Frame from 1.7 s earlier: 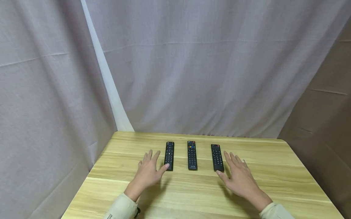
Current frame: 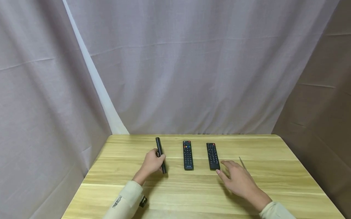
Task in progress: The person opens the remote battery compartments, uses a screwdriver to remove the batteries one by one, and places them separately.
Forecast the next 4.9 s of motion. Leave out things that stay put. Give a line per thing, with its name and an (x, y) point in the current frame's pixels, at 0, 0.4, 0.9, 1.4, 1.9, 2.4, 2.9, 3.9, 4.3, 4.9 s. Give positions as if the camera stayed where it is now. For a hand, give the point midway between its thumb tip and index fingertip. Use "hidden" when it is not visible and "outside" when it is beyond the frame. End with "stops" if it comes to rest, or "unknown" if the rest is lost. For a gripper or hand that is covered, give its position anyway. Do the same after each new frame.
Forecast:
black remote control: (161, 155) (160, 156) (164, 159) (168, 160) (168, 160) (167, 161) (165, 159) (153, 158) (149, 160) (146, 159)
black battery cover: hidden (168, 167) (173, 171) (177, 172) (177, 172) (178, 174) (177, 171) (177, 170) (180, 170) (173, 174)
blue and silver battery: hidden hidden hidden hidden hidden hidden hidden (162, 168) (158, 168) (155, 168)
left hand: (169, 153) (168, 152) (172, 154) (175, 156) (176, 156) (175, 157) (172, 156) (160, 155) (156, 156) (153, 156)
right hand: (224, 164) (224, 166) (203, 172) (181, 170) (181, 170) (181, 171) (182, 170) (185, 173) (186, 172) (183, 180)

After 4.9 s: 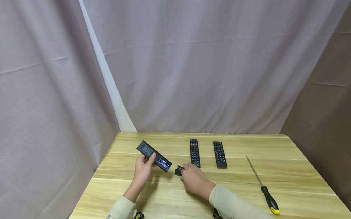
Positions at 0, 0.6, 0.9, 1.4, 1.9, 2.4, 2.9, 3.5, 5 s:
black remote control: (154, 156) (154, 156) (154, 156) (155, 155) (155, 154) (155, 154) (154, 155) (155, 155) (157, 148)
black battery cover: (180, 171) (179, 163) (179, 158) stops
black and yellow screwdriver: (263, 186) (263, 186) (263, 186) (263, 186) (263, 186) (263, 186) (262, 185) (260, 183) (206, 177)
blue and silver battery: (165, 162) (164, 163) (164, 162) (165, 161) (165, 161) (165, 161) (164, 162) (165, 162) (167, 153)
blue and silver battery: (163, 165) (163, 164) (163, 165) (164, 163) (164, 163) (164, 163) (163, 164) (164, 164) (166, 155)
left hand: (161, 153) (160, 153) (161, 153) (161, 152) (162, 151) (162, 151) (161, 152) (161, 152) (163, 144)
right hand: (190, 177) (187, 172) (186, 166) (188, 162) (223, 173) (246, 184) (268, 191) (266, 188) (212, 178)

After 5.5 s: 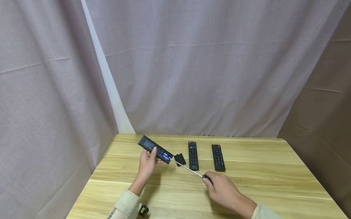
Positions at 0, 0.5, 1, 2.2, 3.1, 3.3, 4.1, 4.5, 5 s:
black and yellow screwdriver: (203, 176) (197, 172) (194, 173) (197, 176) (196, 176) (196, 176) (199, 178) (201, 178) (199, 183)
blue and silver battery: (166, 155) (168, 155) (164, 153) (165, 152) (165, 152) (165, 152) (171, 156) (173, 175) (173, 175)
right hand: (208, 180) (203, 179) (200, 178) (202, 182) (202, 181) (202, 181) (204, 182) (206, 182) (204, 187)

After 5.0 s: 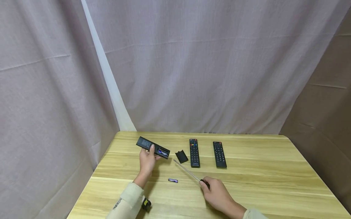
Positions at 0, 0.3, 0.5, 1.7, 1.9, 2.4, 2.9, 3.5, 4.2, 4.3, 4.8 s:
black remote control: (153, 148) (150, 148) (150, 148) (159, 143) (160, 143) (164, 141) (164, 140) (163, 140) stops
black and yellow screwdriver: (201, 181) (193, 191) (189, 197) (202, 181) (202, 180) (196, 175) (192, 169) (185, 164) stops
blue and silver battery: (163, 153) (160, 152) (160, 152) (171, 146) (172, 146) (175, 145) (174, 143) (173, 141) stops
left hand: (159, 145) (156, 145) (156, 145) (164, 140) (165, 140) (169, 139) (170, 139) (170, 139) (169, 138) stops
right hand: (205, 184) (198, 193) (194, 200) (207, 184) (207, 182) (201, 177) (197, 171) (190, 166) stops

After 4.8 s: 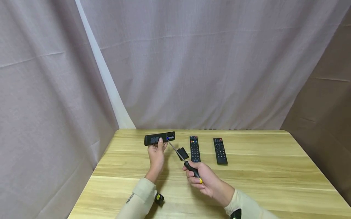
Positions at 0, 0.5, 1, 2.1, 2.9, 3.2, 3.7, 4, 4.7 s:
black and yellow screwdriver: (185, 162) (187, 160) (185, 161) (171, 168) stops
right hand: (192, 164) (194, 162) (192, 162) (176, 171) stops

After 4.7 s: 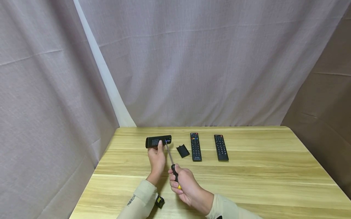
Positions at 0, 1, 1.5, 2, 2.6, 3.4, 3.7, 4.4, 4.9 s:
black remote control: (159, 141) (159, 141) (158, 141) (156, 141) (154, 141) (149, 146) (150, 148) (153, 151) (157, 152)
black and yellow screwdriver: (173, 165) (174, 166) (175, 166) (178, 168) (185, 167) (217, 166) (219, 168) (223, 169) (224, 170)
blue and silver battery: (168, 141) (168, 141) (173, 147) (172, 151) stops
left hand: (166, 140) (167, 140) (166, 140) (164, 140) (160, 139) (154, 141) (154, 142) (158, 146) (162, 146)
right hand: (178, 167) (178, 168) (179, 168) (182, 170) (190, 169) (221, 168) (224, 171) (227, 171) (229, 171)

